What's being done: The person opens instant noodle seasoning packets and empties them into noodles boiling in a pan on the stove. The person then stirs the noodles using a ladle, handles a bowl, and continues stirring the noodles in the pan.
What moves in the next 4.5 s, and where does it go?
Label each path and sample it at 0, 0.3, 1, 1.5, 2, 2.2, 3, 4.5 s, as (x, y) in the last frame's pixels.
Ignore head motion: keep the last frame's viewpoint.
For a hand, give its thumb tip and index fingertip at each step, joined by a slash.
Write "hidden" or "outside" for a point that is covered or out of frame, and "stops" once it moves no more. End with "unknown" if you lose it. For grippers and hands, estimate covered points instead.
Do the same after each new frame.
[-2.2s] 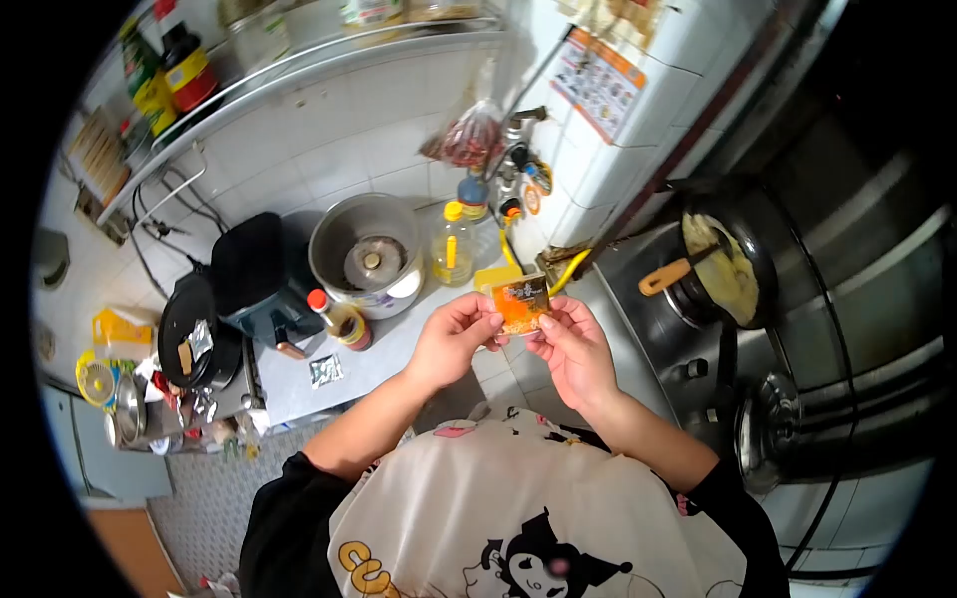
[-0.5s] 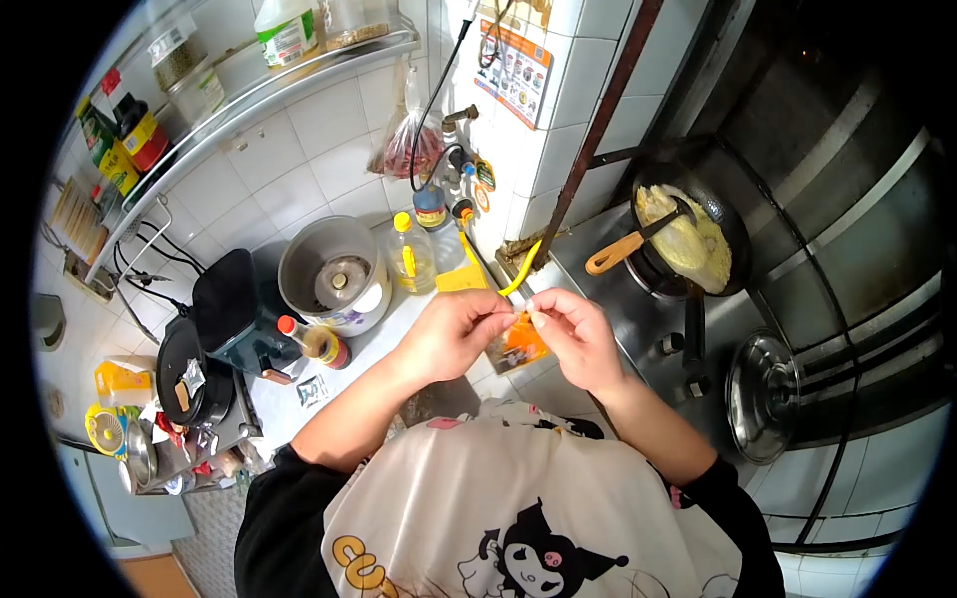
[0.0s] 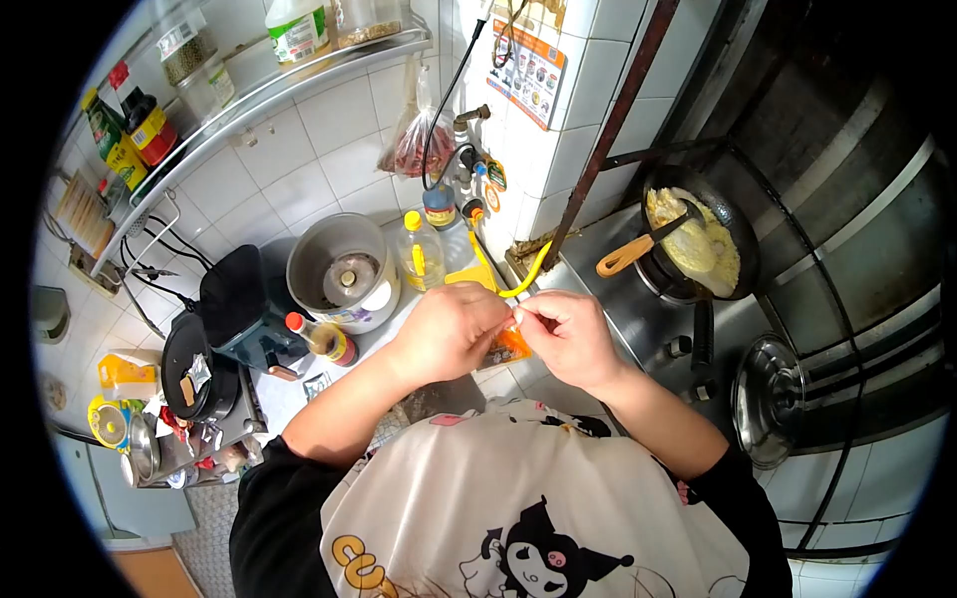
orange seasoning packet: (507, 344) (510, 337) (506, 272) (455, 300) (397, 341) (392, 342) (422, 234) (768, 219)
left hand: (500, 327)/(503, 321) (493, 324)/(507, 312) (496, 251)/(493, 244) (470, 276)/(458, 273) (394, 323)/(390, 317) (376, 333)/(382, 321) (396, 220)/(394, 222) (771, 209)/(763, 204)
right hand: (521, 315)/(524, 320) (513, 299)/(505, 312) (511, 238)/(503, 247) (477, 265)/(495, 266) (409, 315)/(439, 330) (399, 314)/(422, 339) (475, 190)/(458, 216) (781, 212)/(782, 208)

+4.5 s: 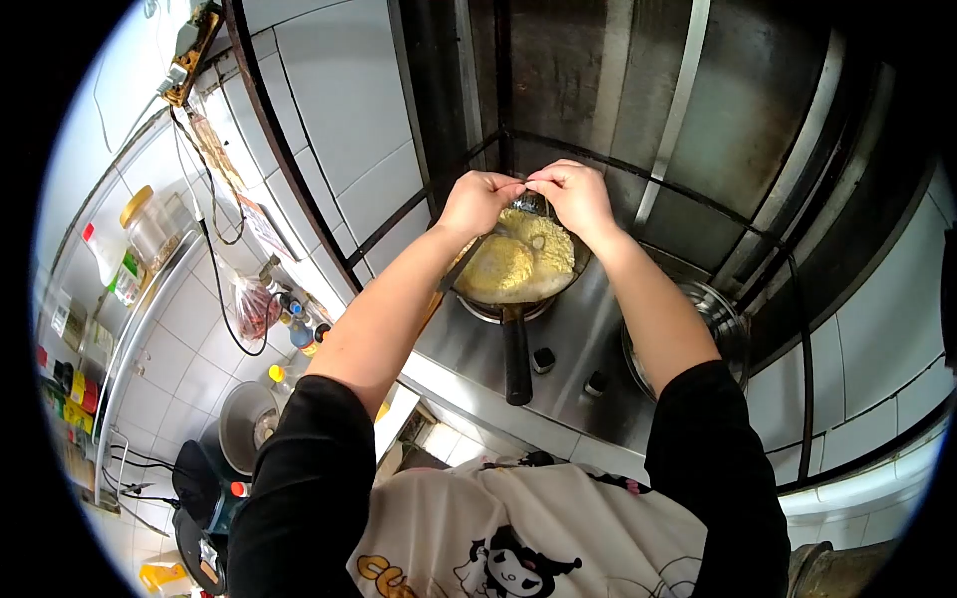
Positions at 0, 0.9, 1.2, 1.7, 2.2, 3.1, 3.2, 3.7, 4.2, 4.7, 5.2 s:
orange seasoning packet: (525, 200) (530, 198) (525, 203) (529, 211) (530, 210) (530, 214) (531, 213) (531, 219) (531, 223) (520, 210) (516, 212)
left hand: (521, 189)/(517, 188) (522, 188)/(515, 192) (518, 192)/(511, 187) (519, 202)/(512, 195) (525, 208)/(514, 200) (520, 209)/(522, 204) (521, 209)/(522, 203) (524, 215)/(521, 209) (521, 219)/(520, 209) (509, 213)/(505, 208) (504, 213)/(499, 210)
right hand: (532, 184)/(533, 178) (530, 185)/(532, 183) (527, 192)/(527, 188) (529, 200)/(531, 195) (536, 209)/(537, 203) (535, 211)/(533, 207) (538, 213)/(537, 208) (530, 219)/(533, 217) (539, 218)/(541, 214) (557, 199)/(559, 191) (561, 213)/(561, 208)

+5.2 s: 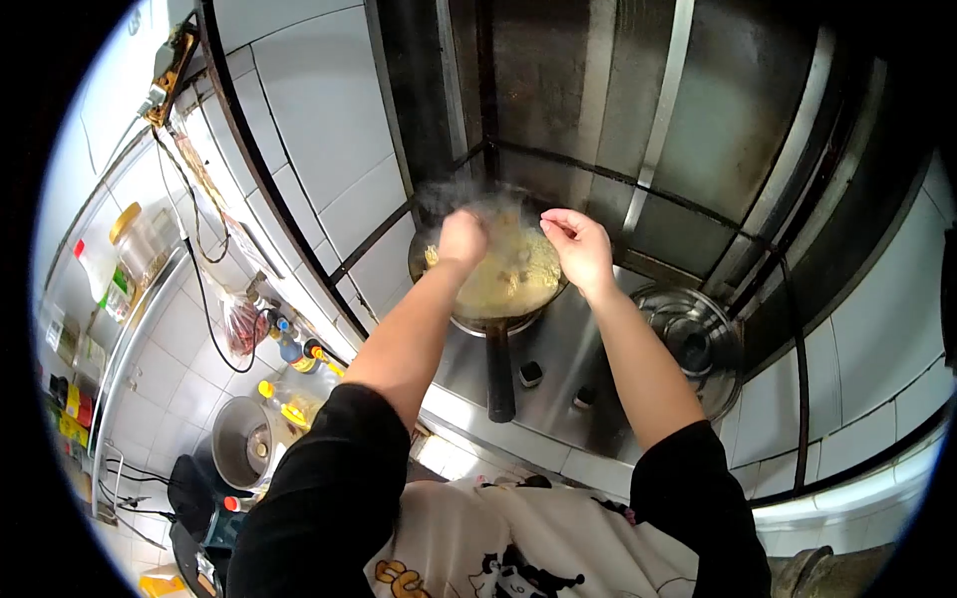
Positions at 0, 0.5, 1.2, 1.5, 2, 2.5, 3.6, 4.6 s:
orange seasoning packet: (499, 224) (442, 214) (275, 562) (287, 553) (292, 540) (253, 582) outside hidden
silver foil seasoning packet: hidden hidden (266, 551) (266, 551) (274, 538) (236, 591) hidden hidden
left hand: (486, 226)/(482, 223) (435, 233)/(428, 245) (280, 567)/(285, 572) (291, 558)/(296, 563) (293, 545)/(293, 552) (257, 586)/(257, 588) outside outside
right hand: (542, 225)/(543, 219) (532, 258)/(530, 245) (263, 512)/(258, 507) (284, 539)/(280, 538) (304, 501)/(304, 500) (269, 547)/(267, 546) outside outside

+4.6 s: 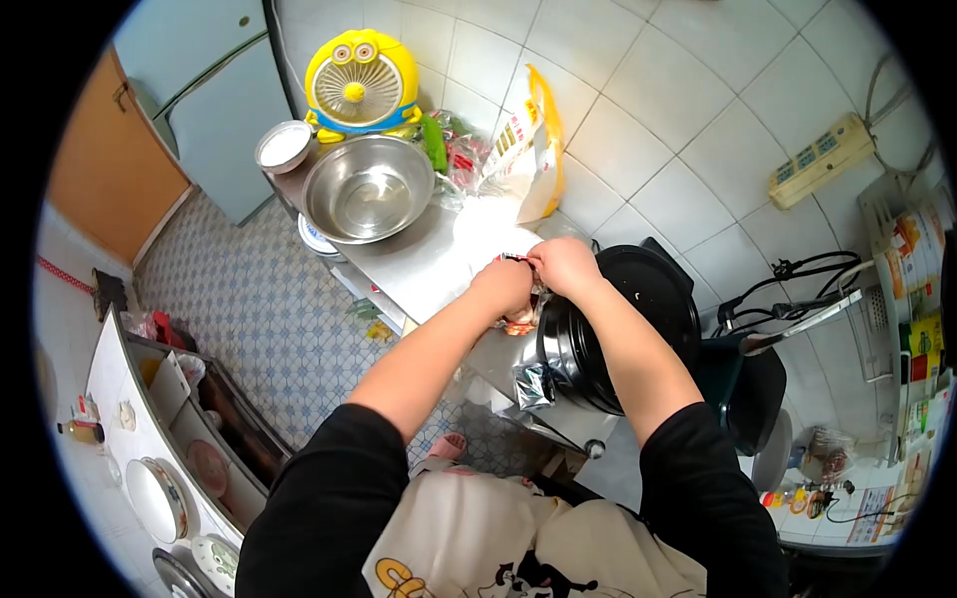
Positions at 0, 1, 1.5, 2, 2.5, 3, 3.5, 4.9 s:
metal ladle with wooden handle: (797, 596) (797, 596) (797, 596) (797, 596) outside (812, 588) (799, 597) (817, 588)
red instant noodle wrapper: (522, 303) (553, 304) (631, 381) hidden hidden hidden hidden hidden
left hand: (521, 286)/(519, 283) (539, 319)/(539, 306) (672, 439)/(685, 435) (742, 592)/(750, 596) outside (814, 595)/(820, 590) outside/(808, 597) (818, 597)/(823, 597)
right hand: (533, 261)/(533, 261) (578, 278)/(575, 261) (712, 467)/(728, 449) outside outside outside stops

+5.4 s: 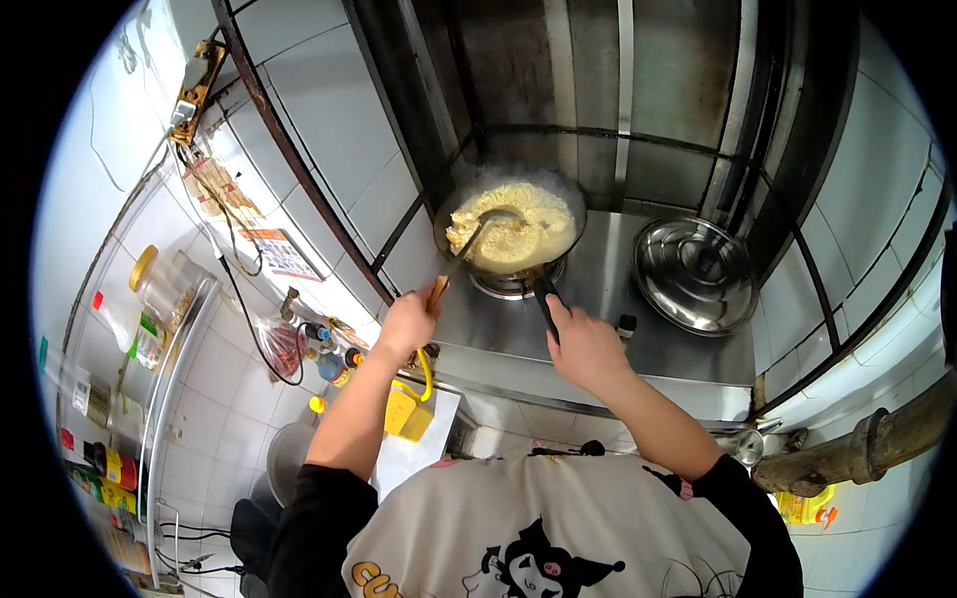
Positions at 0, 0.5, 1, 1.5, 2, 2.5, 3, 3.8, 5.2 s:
metal ladle with wooden handle: (446, 275) (433, 266) (486, 262) (476, 284) (471, 267) (474, 259) (483, 263) (496, 216) (439, 251)
left hand: (436, 307)/(432, 282) (434, 289)/(431, 291) (469, 277)/(476, 276) (445, 314)/(451, 289) (448, 305)/(452, 275) (462, 267)/(470, 268) (460, 288)/(466, 279) (478, 247)/(487, 221) (433, 272)/(426, 263)
right hand: (554, 339)/(557, 302) (581, 325)/(575, 294) (578, 330)/(591, 286) (581, 331)/(592, 285) (586, 330)/(587, 290) (582, 330)/(585, 290) (583, 331)/(589, 290) (578, 324)/(582, 290) (578, 324)/(582, 290)

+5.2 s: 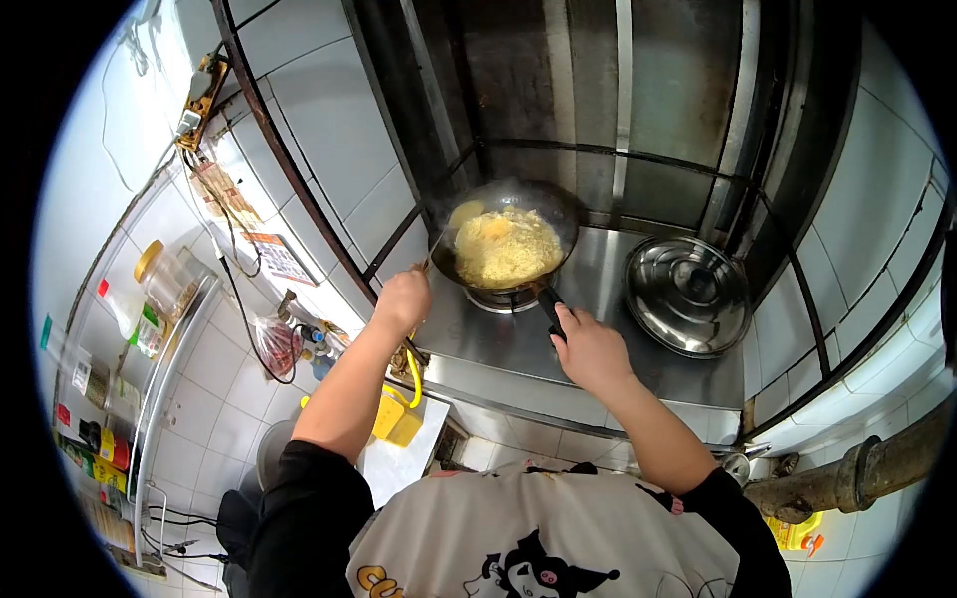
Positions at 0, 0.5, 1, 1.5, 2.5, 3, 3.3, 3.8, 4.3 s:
metal ladle with wooden handle: (426, 263) (458, 270) (440, 287) (458, 288) (470, 304) (468, 281) (422, 281) (428, 312) (431, 308)
left hand: (422, 283)/(416, 274) (447, 279)/(455, 287) (416, 320)/(432, 292) (443, 318)/(445, 299) (444, 343)/(453, 313) (459, 309)/(459, 289) (415, 318)/(412, 288) (415, 349)/(421, 317) (414, 345)/(420, 315)

